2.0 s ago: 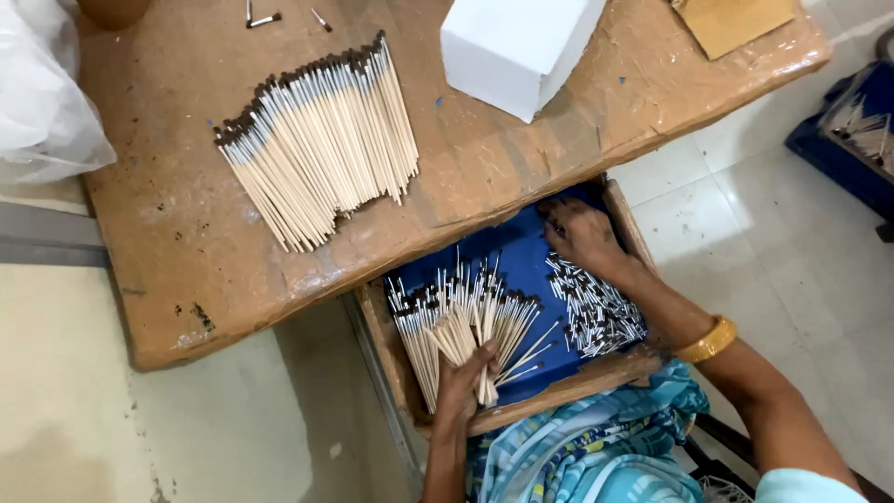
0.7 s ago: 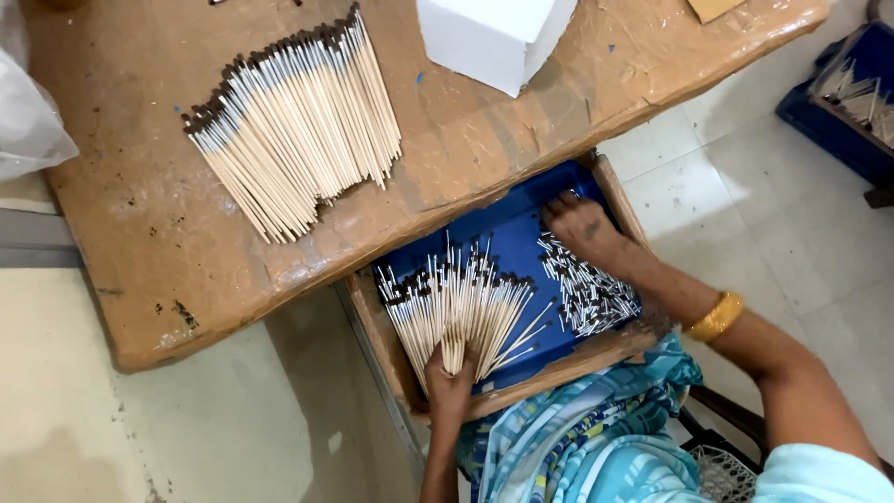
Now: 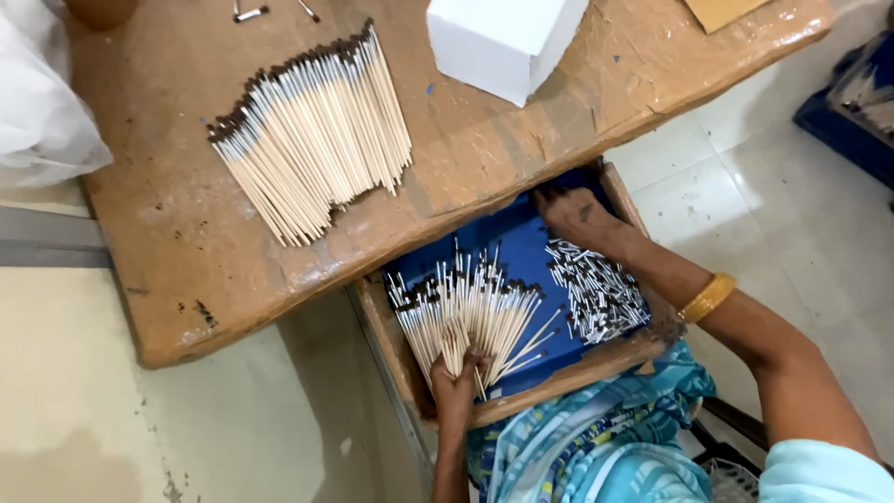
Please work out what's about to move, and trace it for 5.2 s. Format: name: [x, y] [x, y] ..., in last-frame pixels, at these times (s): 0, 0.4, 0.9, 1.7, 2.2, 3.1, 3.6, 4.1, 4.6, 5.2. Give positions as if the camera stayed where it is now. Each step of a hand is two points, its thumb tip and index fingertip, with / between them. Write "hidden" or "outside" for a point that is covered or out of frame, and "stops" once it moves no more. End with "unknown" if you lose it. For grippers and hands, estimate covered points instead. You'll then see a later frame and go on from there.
bundle of bare wooden brush handles: [457, 347] [469, 338] [480, 336] [459, 344] [483, 330] [482, 334] [486, 335] [489, 343] [477, 335] [490, 336]
metal ferrule with dark bristles: hidden [524, 256] [528, 282] hidden hidden hidden hidden hidden hidden hidden
left hand: [473, 348]/[475, 339] [488, 331]/[491, 324] [505, 334]/[506, 324] [480, 344]/[482, 342] [505, 328]/[508, 320] [504, 328]/[506, 320] [513, 333]/[514, 324] [500, 345]/[497, 333] [503, 332]/[490, 321] [514, 332]/[517, 320]
right hand: [552, 213]/[542, 198] [530, 250]/[528, 250] [530, 270]/[531, 277] [570, 219]/[565, 211] [534, 259]/[530, 261] [530, 274]/[526, 271] [537, 272]/[538, 278] [554, 237]/[546, 232] [538, 236]/[536, 234] [537, 263]/[531, 273]

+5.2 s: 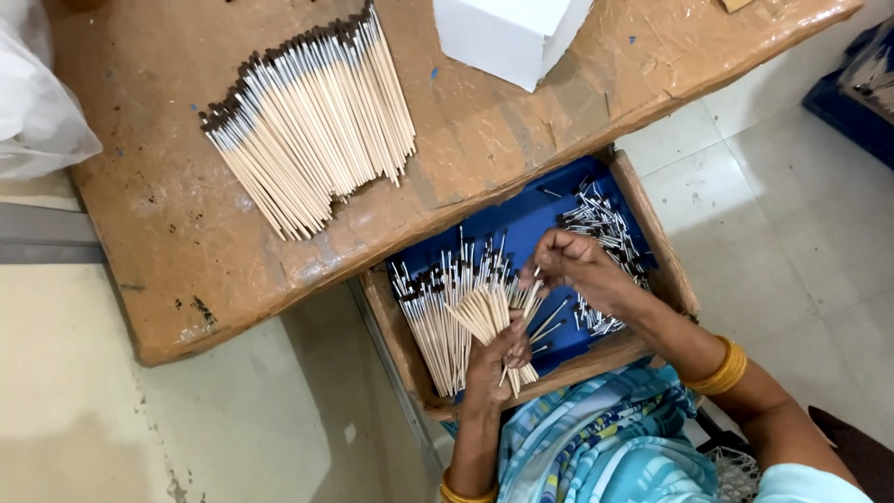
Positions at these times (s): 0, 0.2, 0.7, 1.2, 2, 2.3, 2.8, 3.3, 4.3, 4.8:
bundle of bare wooden brush handles: [493, 327] [491, 327] [494, 330] [520, 336] [477, 326] [477, 327] [470, 340] [473, 328] [463, 340] [463, 339]
metal ferrule with dark bristles: [538, 271] [541, 275] [529, 280] [519, 274] hidden hidden hidden hidden hidden hidden
metal ferrule with dark bristles: hidden hidden hidden hidden [523, 269] [529, 286] hidden hidden hidden hidden
left hand: [518, 323]/[521, 311] [514, 326]/[518, 315] [523, 321]/[517, 309] [527, 328]/[517, 307] [505, 324]/[506, 312] [511, 327]/[511, 316] [490, 343]/[485, 330] [496, 325]/[499, 317] [486, 339]/[485, 331] [483, 334]/[485, 322]
right hand: [544, 254]/[538, 264] [544, 259]/[543, 266] [529, 266]/[530, 274] [519, 268]/[527, 274] [529, 253]/[528, 257] [529, 273]/[534, 276] [584, 197]/[579, 192] [528, 240]/[526, 238] [585, 206]/[582, 193] [570, 194]/[558, 183]

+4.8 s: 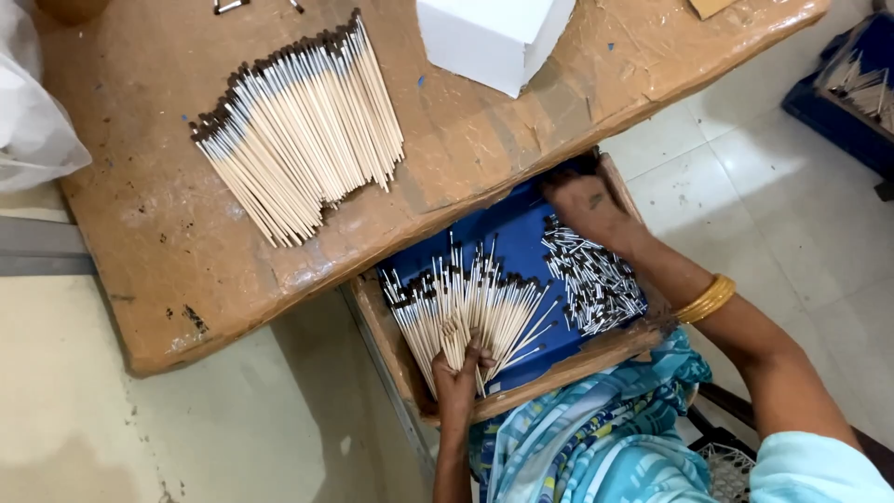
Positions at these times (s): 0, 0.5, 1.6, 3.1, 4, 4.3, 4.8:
bundle of bare wooden brush handles: [457, 347] [465, 329] [483, 337] [537, 330] [460, 338] stops
pile of metal ferrules with dark bristles: [594, 282] [594, 282] [594, 282] [584, 242] [583, 215] [579, 225] [579, 225]
left hand: [476, 341]/[478, 329] [490, 328]/[487, 317] [488, 344]/[471, 321] [536, 341]/[534, 317] [479, 326]/[481, 312] [482, 327]/[483, 310] [490, 330]/[488, 321]
right hand: [556, 200]/[544, 190] [513, 251]/[515, 251] [552, 236]/[538, 224] [576, 311]/[569, 302] [550, 237]/[549, 224] [518, 244]/[510, 233] [518, 251]/[516, 252]

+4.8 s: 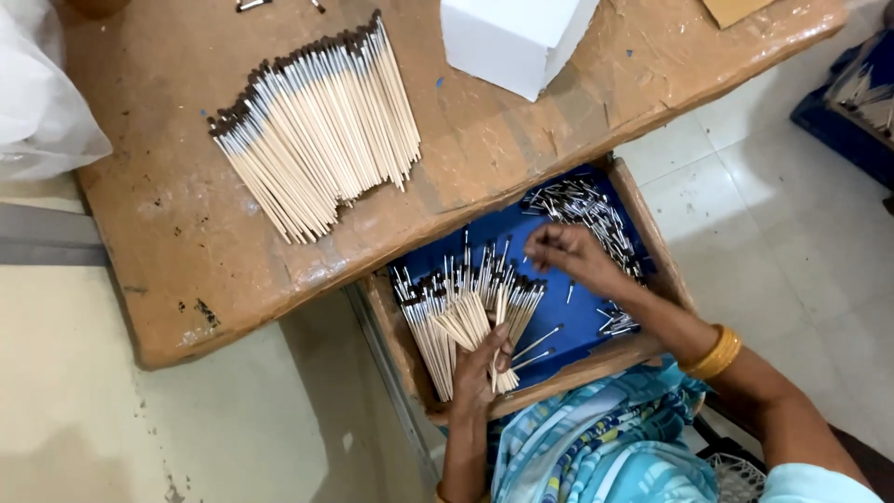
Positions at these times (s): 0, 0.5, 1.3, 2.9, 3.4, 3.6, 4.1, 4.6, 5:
bundle of bare wooden brush handles: [476, 331] [485, 333] [462, 340] [453, 337] [458, 337] [473, 333] [478, 342] [474, 335] [471, 333]
metal ferrule with dark bristles: [527, 257] [530, 286] hidden hidden hidden hidden hidden hidden hidden
left hand: [501, 328]/[499, 318] [514, 334]/[505, 319] [487, 335]/[475, 323] [481, 329]/[477, 322] [489, 329]/[486, 322] [496, 334]/[496, 327] [495, 340]/[499, 332] [500, 330]/[500, 329] [496, 330]/[494, 319]
right hand: [533, 249]/[531, 250] [535, 272]/[532, 277] [529, 249]/[526, 240] unknown

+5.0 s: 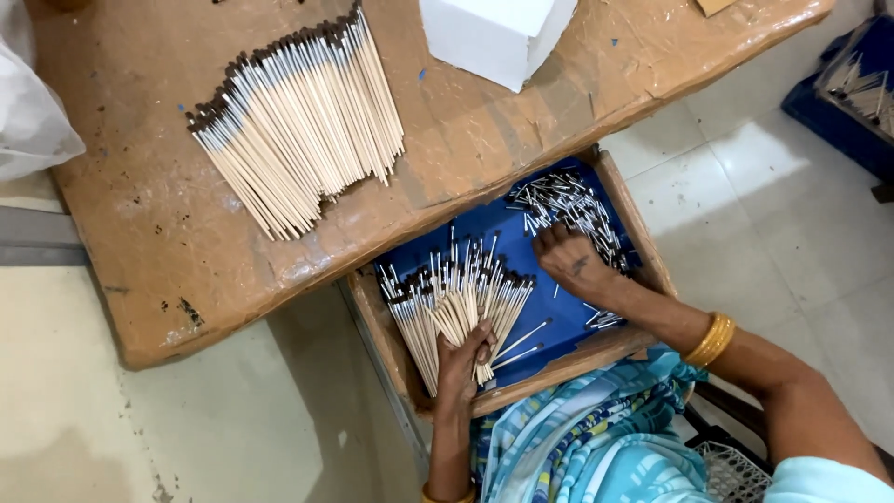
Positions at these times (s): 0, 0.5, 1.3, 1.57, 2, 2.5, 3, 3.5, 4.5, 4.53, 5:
bundle of bare wooden brush handles: [462, 326] [482, 324] [484, 345] [465, 339] [479, 331] [516, 349] [465, 343] [470, 330] [455, 334] [452, 333] [473, 332]
left hand: [487, 322]/[485, 311] [504, 324]/[507, 313] [495, 348]/[493, 333] [486, 336]/[489, 326] [502, 331]/[506, 315] [508, 347]/[509, 322] [480, 341]/[480, 331] [497, 326]/[500, 325] [477, 331]/[470, 315] [476, 330]/[468, 313] [495, 325]/[500, 315]
right hand: [555, 254]/[546, 241] [537, 259]/[534, 264] [574, 299]/[559, 281] [559, 281]/[555, 269] [533, 268]/[528, 274] [526, 281]/[528, 288] [530, 234]/[529, 224] [524, 231]/[526, 225] [530, 236]/[530, 227] [526, 235]/[528, 227] [523, 262]/[522, 267]

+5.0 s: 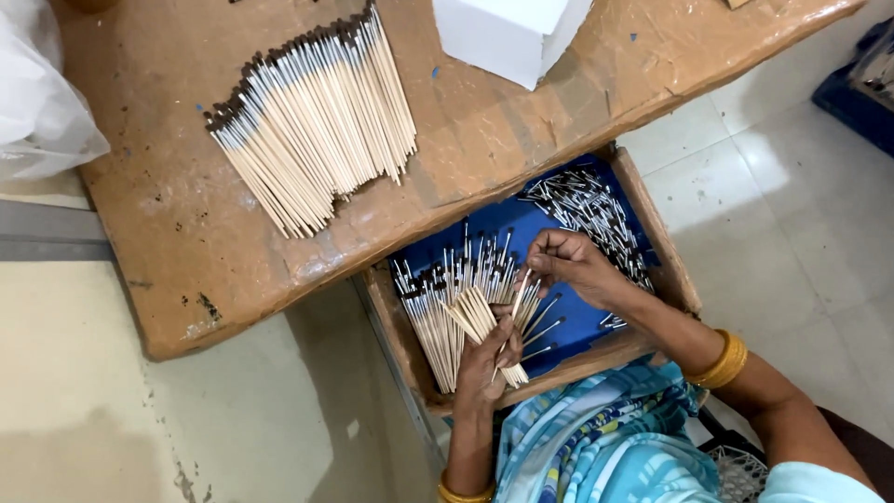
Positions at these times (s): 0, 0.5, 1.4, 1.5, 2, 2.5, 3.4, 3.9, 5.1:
bundle of bare wooden brush handles: [483, 327] [497, 333] [473, 321] [476, 323] [509, 334] [471, 329] [501, 322] [465, 331] [478, 330]
metal ferrule with dark bristles: hidden hidden [519, 259] [522, 271] [522, 288] hidden hidden hidden hidden
left hand: [506, 320]/[511, 311] [514, 331]/[515, 316] [498, 325]/[506, 321] [504, 324]/[513, 312] [507, 339]/[502, 318] [491, 329]/[496, 329] [512, 328]/[503, 318] [481, 329]/[484, 346] [495, 326]/[503, 337]
right hand: [535, 257]/[534, 263] [532, 279]/[534, 283] [525, 251]/[523, 251] [528, 259]/[524, 262] [525, 274]/[528, 280] [536, 229]/[538, 220] [530, 279]/[528, 278] outside [558, 207]/[549, 201]

